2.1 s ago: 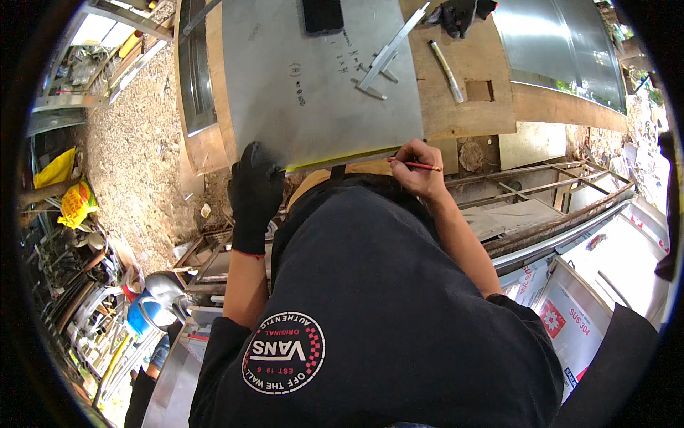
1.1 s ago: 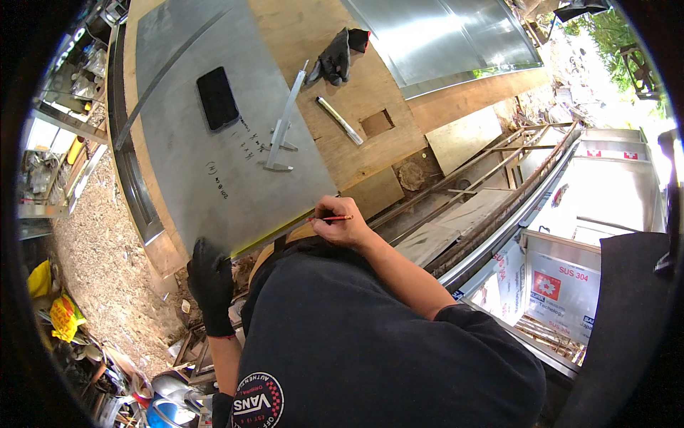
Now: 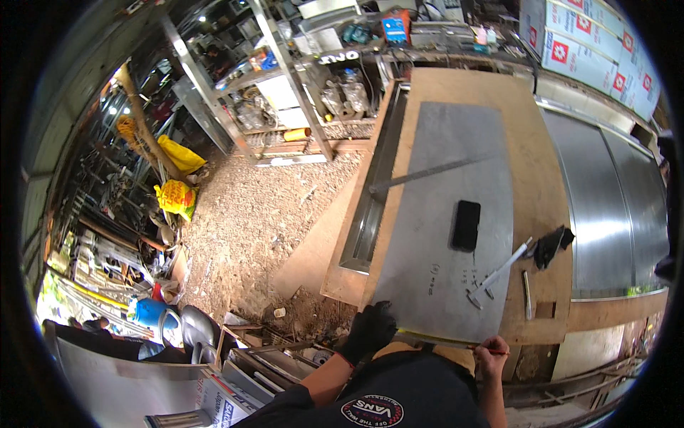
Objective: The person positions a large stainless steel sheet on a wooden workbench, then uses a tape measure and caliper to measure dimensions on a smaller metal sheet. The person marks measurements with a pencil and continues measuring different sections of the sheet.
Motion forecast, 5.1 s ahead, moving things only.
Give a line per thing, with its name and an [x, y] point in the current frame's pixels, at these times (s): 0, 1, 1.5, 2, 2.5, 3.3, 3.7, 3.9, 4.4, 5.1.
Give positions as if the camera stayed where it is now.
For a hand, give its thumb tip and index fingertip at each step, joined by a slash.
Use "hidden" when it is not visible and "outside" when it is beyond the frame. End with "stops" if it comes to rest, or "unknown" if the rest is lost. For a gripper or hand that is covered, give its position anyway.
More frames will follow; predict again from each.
yellow and black tape measure: [402, 331] [406, 328] [409, 330] [391, 320] [421, 326] [402, 297] [398, 295] [400, 294] [390, 295] [390, 295]
red pencil: [492, 352] [500, 346] [508, 350] [506, 352] [505, 350] [500, 290] [504, 268] [500, 262] [502, 270] [519, 282]
steel vernier caliper: [495, 275] [495, 275] [495, 275] [495, 275] [495, 275] [493, 275] [491, 274] [488, 271] [481, 285] [485, 315]
left hand: [392, 324]/[390, 320] [397, 322]/[392, 321] [398, 323]/[393, 324] [388, 320]/[386, 317] [434, 311]/[435, 308] [405, 302]/[402, 280] [407, 307]/[400, 284] [413, 311]/[404, 287] [454, 316]/[433, 293] [462, 327]/[467, 328]
right hand: [479, 348]/[484, 350] [486, 342]/[489, 343] [495, 348]/[498, 347] [486, 348]/[488, 349] [494, 337]/[486, 334] [492, 297]/[492, 285] [501, 283]/[499, 275] [501, 279]/[496, 270] [492, 290]/[493, 281] [516, 292]/[517, 275]

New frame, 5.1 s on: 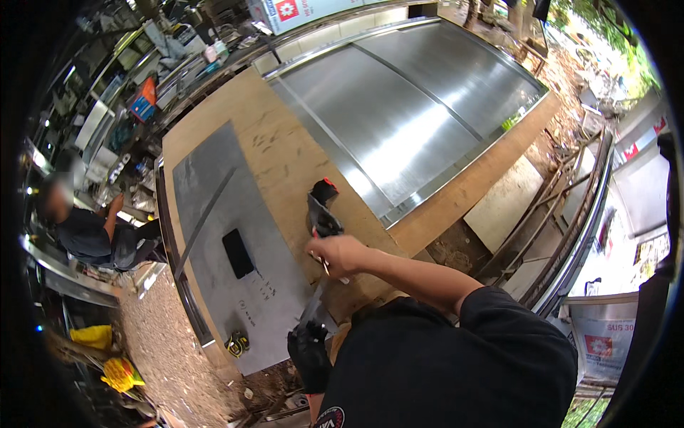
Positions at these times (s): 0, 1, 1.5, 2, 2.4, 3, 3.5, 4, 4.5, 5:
grey metal sheet with handwritten notes: [233, 246] [233, 246] [233, 246] [233, 246] [251, 260] [253, 265] [244, 271] [237, 278] [241, 271] [227, 269]
red pencil: [322, 257] [330, 208] [319, 213] [319, 213] [319, 213] [319, 213] [319, 213] [319, 213] [319, 213] hidden
steel vernier caliper: [314, 305] [285, 319] [340, 302] [360, 283] [353, 280] [355, 289] [329, 280] [313, 252] [262, 243] [274, 189]
left hand: [300, 329]/[305, 327] [277, 350]/[282, 344] [328, 319]/[330, 320] [335, 345]/[327, 340] [303, 335]/[311, 329] [301, 347]/[303, 345] [286, 366]/[285, 364] [258, 379]/[257, 375] [232, 377]/[234, 374] [201, 366]/[204, 367]
right hand: [326, 267]/[315, 252] [341, 203]/[331, 169] [362, 286]/[337, 274] [366, 291]/[360, 281] [360, 291]/[356, 283] [361, 299]/[356, 290] [339, 296]/[330, 281] [301, 263]/[310, 262] [258, 247]/[258, 233] [266, 192]/[271, 181]

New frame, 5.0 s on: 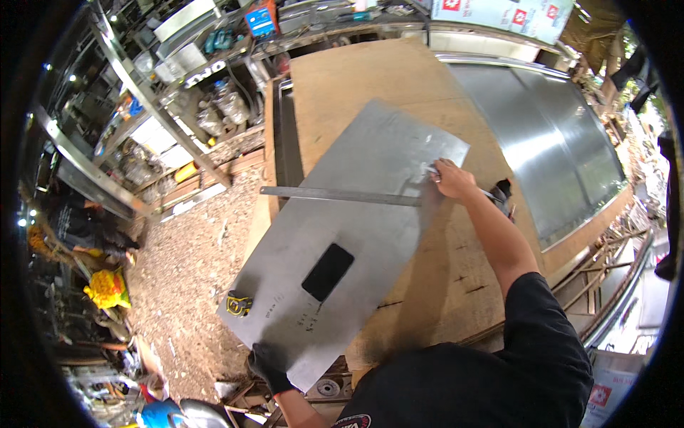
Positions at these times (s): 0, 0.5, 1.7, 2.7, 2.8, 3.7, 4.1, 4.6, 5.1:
grey metal sheet with handwritten notes: [342, 241] [346, 215] [362, 177] [326, 193] [325, 196] [313, 195] [312, 199] stops
steel vernier caliper: [436, 174] [448, 176] [470, 185] [283, 265] [281, 265] stops
left hand: [255, 344]/[259, 346] [233, 289]/[240, 293] [249, 196]/[252, 200] [258, 247]/[271, 255] stops
right hand: [433, 175]/[436, 166] [457, 176]/[458, 171] [477, 168]/[484, 172] [273, 271]/[284, 269] [272, 270]/[283, 269] [272, 269]/[278, 267] stops

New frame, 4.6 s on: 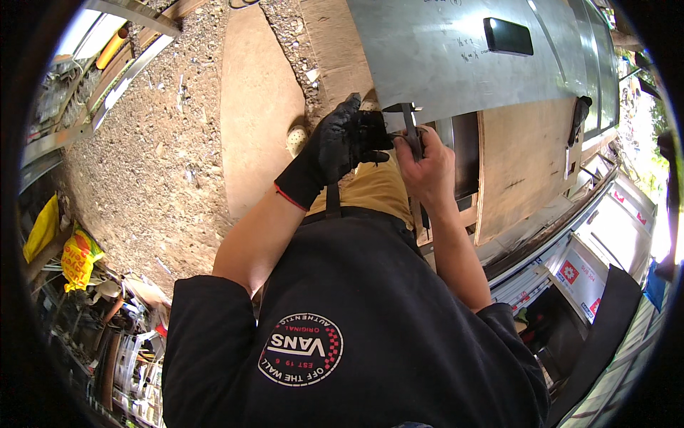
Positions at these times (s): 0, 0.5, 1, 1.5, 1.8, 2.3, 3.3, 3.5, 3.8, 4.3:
grey metal sheet with handwritten notes: [479, 51] [478, 53] [476, 53] [477, 54] [477, 56] [473, 58] [467, 69] [468, 70] stops
steel vernier caliper: [413, 135] [412, 134] [412, 134] [410, 134] [410, 135] [411, 133] [451, 122] [436, 123] [403, 132] [430, 127]
left hand: [350, 95]/[387, 119] [351, 95]/[387, 120] [352, 94]/[389, 120] [351, 94]/[387, 121] [351, 95]/[387, 120] [357, 104]/[381, 119] [355, 100]/[381, 116] [352, 97]/[382, 115] [337, 93]/[380, 113] [330, 93]/[377, 116]
right hand: [398, 141]/[408, 134] [399, 140]/[407, 137] [399, 139]/[406, 135] [398, 141]/[408, 139] [397, 140]/[408, 139] [398, 140]/[408, 138] [437, 126]/[444, 129] [424, 130]/[431, 130] [394, 140]/[400, 138] [414, 135]/[420, 134]

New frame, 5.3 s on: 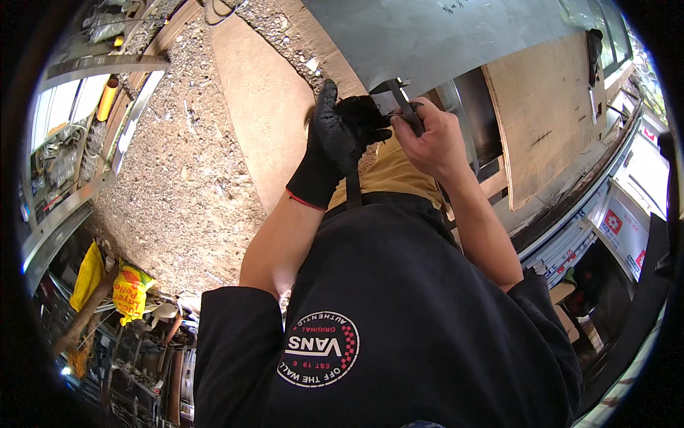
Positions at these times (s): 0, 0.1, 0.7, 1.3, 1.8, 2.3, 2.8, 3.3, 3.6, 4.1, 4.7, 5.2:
grey metal sheet with handwritten notes: [449, 30] [452, 31] [432, 27] [415, 15] [432, 6] [412, 20] [407, 25] [395, 26] [394, 25] [391, 24] [370, 14] [350, 21]
steel vernier caliper: [406, 107] [407, 107] [464, 74] [509, 44] [514, 88] [457, 82] [447, 78] [494, 64] [504, 63] [418, 82] [363, 78] [467, 58]
left hand: [325, 85]/[377, 92] [325, 84]/[377, 91] [367, 103]/[378, 99] [363, 108]/[374, 111] [379, 87]/[383, 95] [327, 95]/[333, 109] [320, 90]/[333, 104] [312, 90]/[328, 110] [315, 84]/[332, 110] [314, 84]/[330, 110] [259, 96]/[264, 91] [221, 102]/[224, 99]
right hand: [398, 119]/[403, 113] [397, 119]/[403, 113] [452, 82]/[458, 83] [498, 52]/[505, 56] [498, 85]/[498, 91] [443, 88]/[445, 88] [433, 87]/[439, 84] [480, 66]/[484, 70] [488, 64]/[491, 68] [412, 95]/[422, 94] [360, 94]/[373, 96] [450, 62]/[454, 62]

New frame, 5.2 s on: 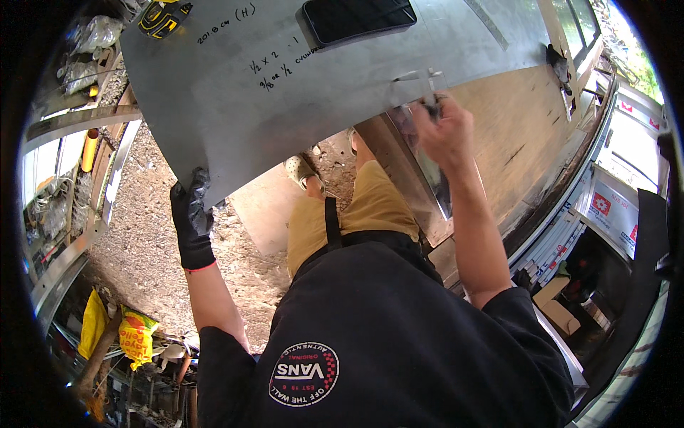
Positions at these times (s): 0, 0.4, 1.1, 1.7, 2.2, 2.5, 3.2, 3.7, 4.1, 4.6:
grey metal sheet with handwritten notes: [310, 70] [311, 69] [307, 67] [307, 70] [319, 64] [314, 64] [281, 72] [261, 76] [256, 76] [256, 80]
steel vernier caliper: [430, 96] [467, 87] [464, 86] [442, 91] [224, 172] [212, 185] [226, 177] [232, 181] stops
left hand: [199, 173]/[201, 168] [192, 177]/[194, 169] [187, 176]/[187, 167] [176, 176]/[184, 164] [147, 183]/[184, 155] [151, 185]/[194, 155] [157, 181]/[208, 145] [163, 187]/[217, 136] [163, 186]/[225, 138] [168, 186]/[224, 140]
right hand: [412, 105]/[417, 102] [452, 90]/[457, 95] [448, 90]/[453, 93] [426, 98]/[430, 96] [235, 191]/[248, 183] [217, 203]/[225, 190] [218, 196]/[229, 190] stops

